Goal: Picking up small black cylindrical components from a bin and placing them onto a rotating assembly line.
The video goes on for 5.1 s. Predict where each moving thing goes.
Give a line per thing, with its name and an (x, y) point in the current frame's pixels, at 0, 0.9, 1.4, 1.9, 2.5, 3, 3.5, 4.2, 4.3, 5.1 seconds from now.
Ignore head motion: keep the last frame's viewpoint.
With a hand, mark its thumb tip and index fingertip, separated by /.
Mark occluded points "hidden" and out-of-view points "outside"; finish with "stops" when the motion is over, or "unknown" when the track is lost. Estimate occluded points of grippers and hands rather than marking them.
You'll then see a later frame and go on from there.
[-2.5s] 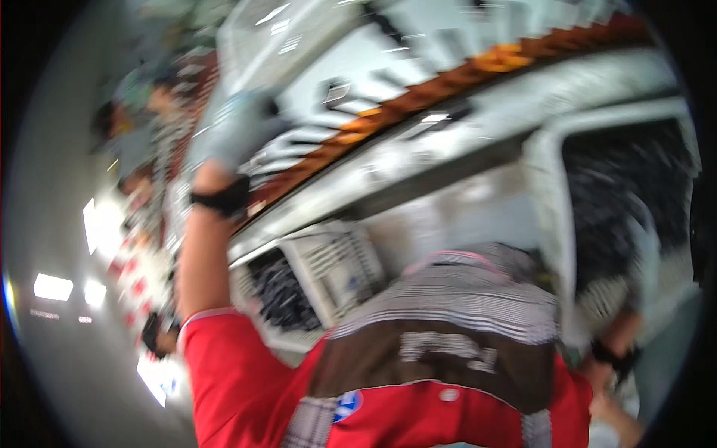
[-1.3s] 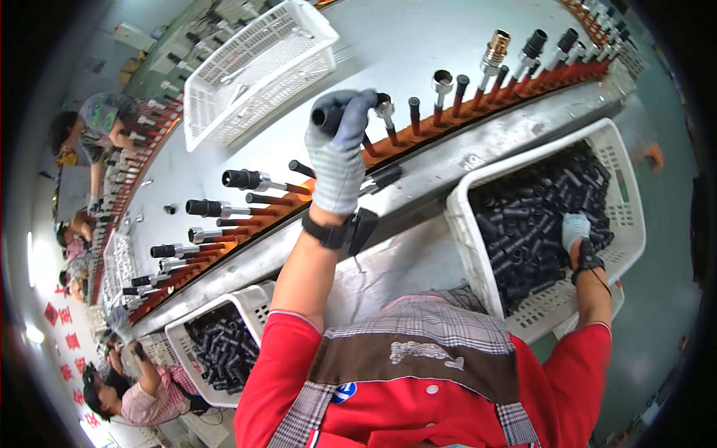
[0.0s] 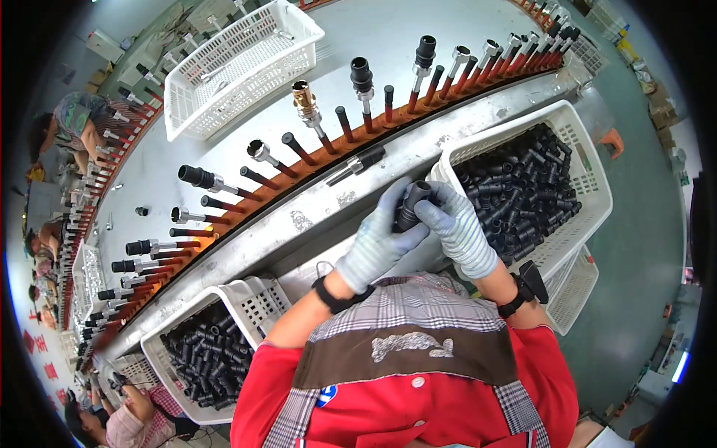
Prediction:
black ribbed plastic sleeve: (412, 205) (485, 15) (407, 22) (334, 97) (258, 125) (258, 125) (258, 125) hidden hidden hidden
black ribbed plastic sleeve: hidden hidden hidden hidden hidden (519, 129) (513, 18) (468, 21) (465, 22) (328, 86)
left hand: (421, 228)/(402, 178) (451, 41)/(447, 48) (368, 68)/(370, 62) (298, 110)/(302, 102) (406, 194)/(405, 174) (481, 180)/(480, 131) (492, 23)/(488, 27) (444, 41)/(441, 48) (442, 44)/(438, 50) (331, 90)/(322, 86)
right hand: (421, 202)/(416, 194) (505, 166)/(500, 157) (347, 74)/(349, 65) (292, 119)/(300, 103) (510, 194)/(519, 195) (488, 167)/(479, 150) (535, 172)/(523, 162) (498, 81)/(490, 70) (481, 65)/(477, 52) (505, 137)/(507, 127)

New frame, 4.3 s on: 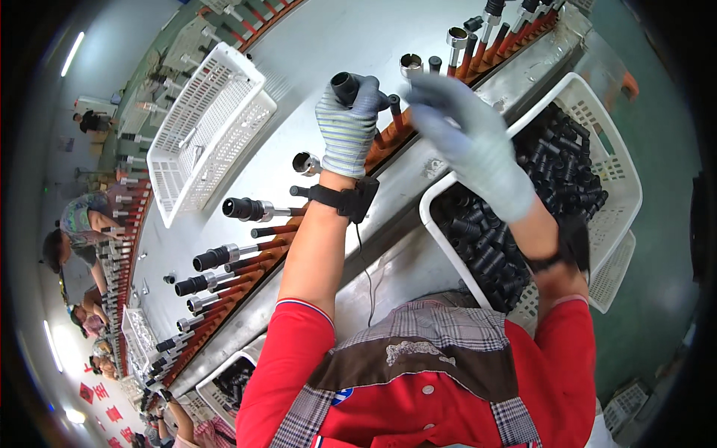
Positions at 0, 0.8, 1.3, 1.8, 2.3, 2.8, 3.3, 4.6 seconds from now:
black ribbed plastic sleeve: (345, 87) (243, 218) (178, 346) (178, 346) (178, 346) (178, 346) hidden hidden
black ribbed plastic sleeve: hidden hidden hidden (462, 255) (433, 90) (421, 39) (318, 92) (229, 256)
left hand: (370, 80)/(369, 87) (260, 197)/(252, 190) (375, 274)/(365, 250) (463, 250)/(464, 224) (463, 84)/(453, 78) (433, 36)/(429, 41) (346, 84)/(353, 90) (412, 262)/(411, 244)
right hand: (416, 121)/(412, 88) (490, 177)/(493, 159) (545, 198)/(549, 193) (485, 256)/(479, 242) (483, 235)/(484, 216) (498, 215)/(496, 200) (464, 168)/(457, 154) (500, 197)/(506, 189)

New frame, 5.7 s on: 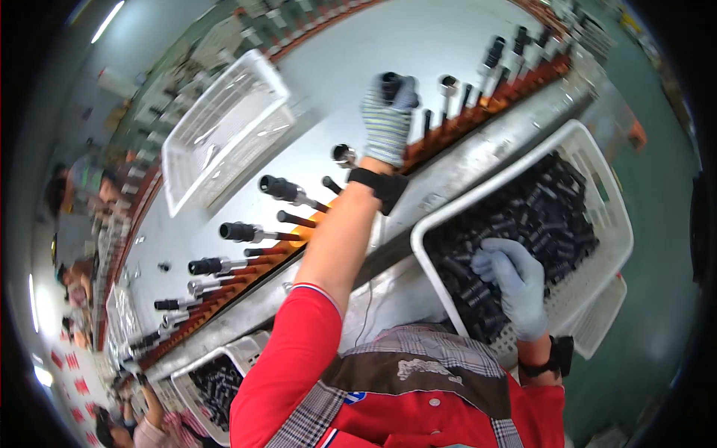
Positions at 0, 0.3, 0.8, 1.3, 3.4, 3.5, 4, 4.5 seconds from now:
black ribbed plastic sleeve: (390, 85) (401, 160) (290, 217) (225, 255) hidden hidden hidden hidden
black ribbed plastic sleeve: hidden hidden hidden hidden (208, 257) (202, 259) (172, 328) (163, 358)
left hand: (412, 85)/(408, 91) (412, 166)/(402, 158) (296, 215)/(295, 209) (237, 260)/(232, 251) (290, 211)/(282, 208) (280, 214)/(278, 209) (201, 277)/(198, 267) (327, 337)/(323, 322)
right hand: (494, 256)/(483, 246) (444, 213)/(450, 173) (235, 232)/(244, 220) (281, 289)/(277, 263) (242, 237)/(253, 211) (236, 239)/(248, 216) (216, 326)/(208, 298) (453, 293)/(463, 285)

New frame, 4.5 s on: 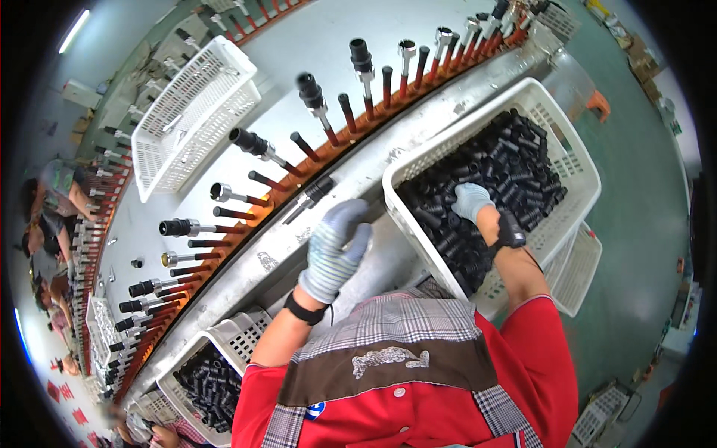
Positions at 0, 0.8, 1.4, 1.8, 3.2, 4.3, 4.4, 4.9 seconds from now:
black ribbed plastic sleeve: hidden (376, 21) (290, 78) (249, 127) (187, 246) hidden hidden hidden
black ribbed plastic sleeve: hidden hidden hidden hidden hidden (332, 40) (337, 37) (293, 71)
black ribbed plastic sleeve: hidden hidden hidden hidden hidden (505, 233) (499, 240) (468, 179)
left hand: (360, 230)/(356, 208) (385, 21)/(378, 27) (311, 71)/(303, 75) (267, 113)/(259, 117) (513, 142)/(515, 131) (366, 45)/(365, 51) (361, 44)/(360, 52) (310, 84)/(303, 87)
right hand: (452, 202)/(459, 195) (456, 177)/(450, 164) (469, 157)/(466, 152) (444, 186)/(456, 180) (473, 229)/(465, 216) (488, 261)/(480, 253) (479, 269)/(472, 253) (452, 200)/(452, 201)

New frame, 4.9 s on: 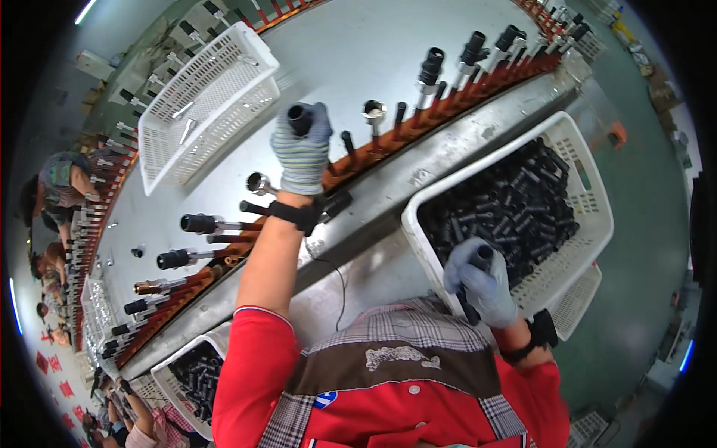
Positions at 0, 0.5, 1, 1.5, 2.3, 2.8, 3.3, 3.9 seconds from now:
black ribbed plastic sleeve: (299, 118) (166, 238) (166, 238) (166, 238) hidden hidden hidden hidden
black ribbed plastic sleeve: (482, 259) (542, 294) (510, 27) (420, 30) (218, 212) (161, 309) stops
black ribbed plastic sleeve: hidden hidden hidden hidden hidden hidden (477, 228) (504, 50)
left hand: (325, 108)/(317, 111) (271, 202)/(235, 188) (317, 270)/(313, 257) (345, 247)/(347, 235) (332, 98)/(323, 96) (305, 213)/(278, 188) (335, 272)/(335, 264) (393, 246)/(396, 236)
right hand: (461, 269)/(460, 269) (541, 170)/(536, 176) (507, 21)/(509, 28) (440, 32)/(445, 40) (321, 74)/(312, 62) (428, 217)/(441, 207) (478, 225)/(474, 215) (506, 37)/(507, 44)

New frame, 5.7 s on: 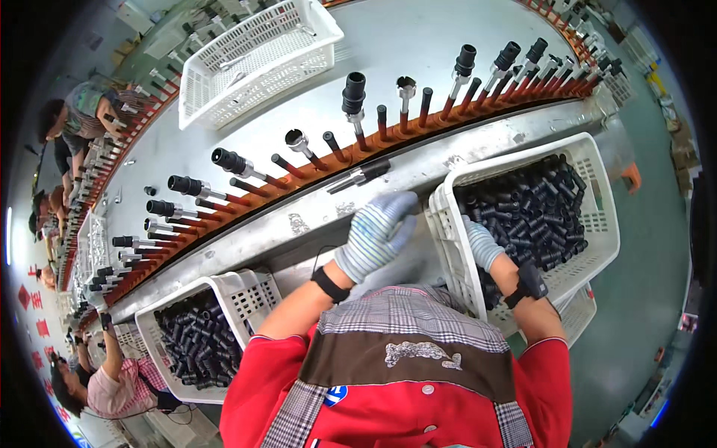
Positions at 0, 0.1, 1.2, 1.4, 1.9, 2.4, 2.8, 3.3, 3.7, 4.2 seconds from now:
black ribbed plastic sleeve: hidden hidden (197, 176) (172, 204) (148, 235) (133, 251) (122, 260) (126, 268) hidden hidden
black ribbed plastic sleeve: hidden hidden hidden (494, 219) hidden hidden hidden (118, 290) (239, 280) (189, 202)
left hand: (400, 211)/(399, 187) (403, 221)/(402, 198) (199, 162)/(209, 165) (184, 187)/(189, 193) (163, 224)/(156, 219) (139, 248)/(136, 241) (142, 247)/(135, 244) (133, 243)/(128, 243) (136, 323)/(130, 318) (177, 280)/(176, 267)
right hand: (452, 237)/(457, 224) (450, 231)/(456, 218) (481, 229)/(479, 223) (502, 219)/(501, 196) (146, 266)/(139, 247) (131, 274)/(126, 265) (124, 283)/(122, 272) (114, 278)/(103, 262) (221, 264)/(226, 271) (171, 201)/(182, 203)

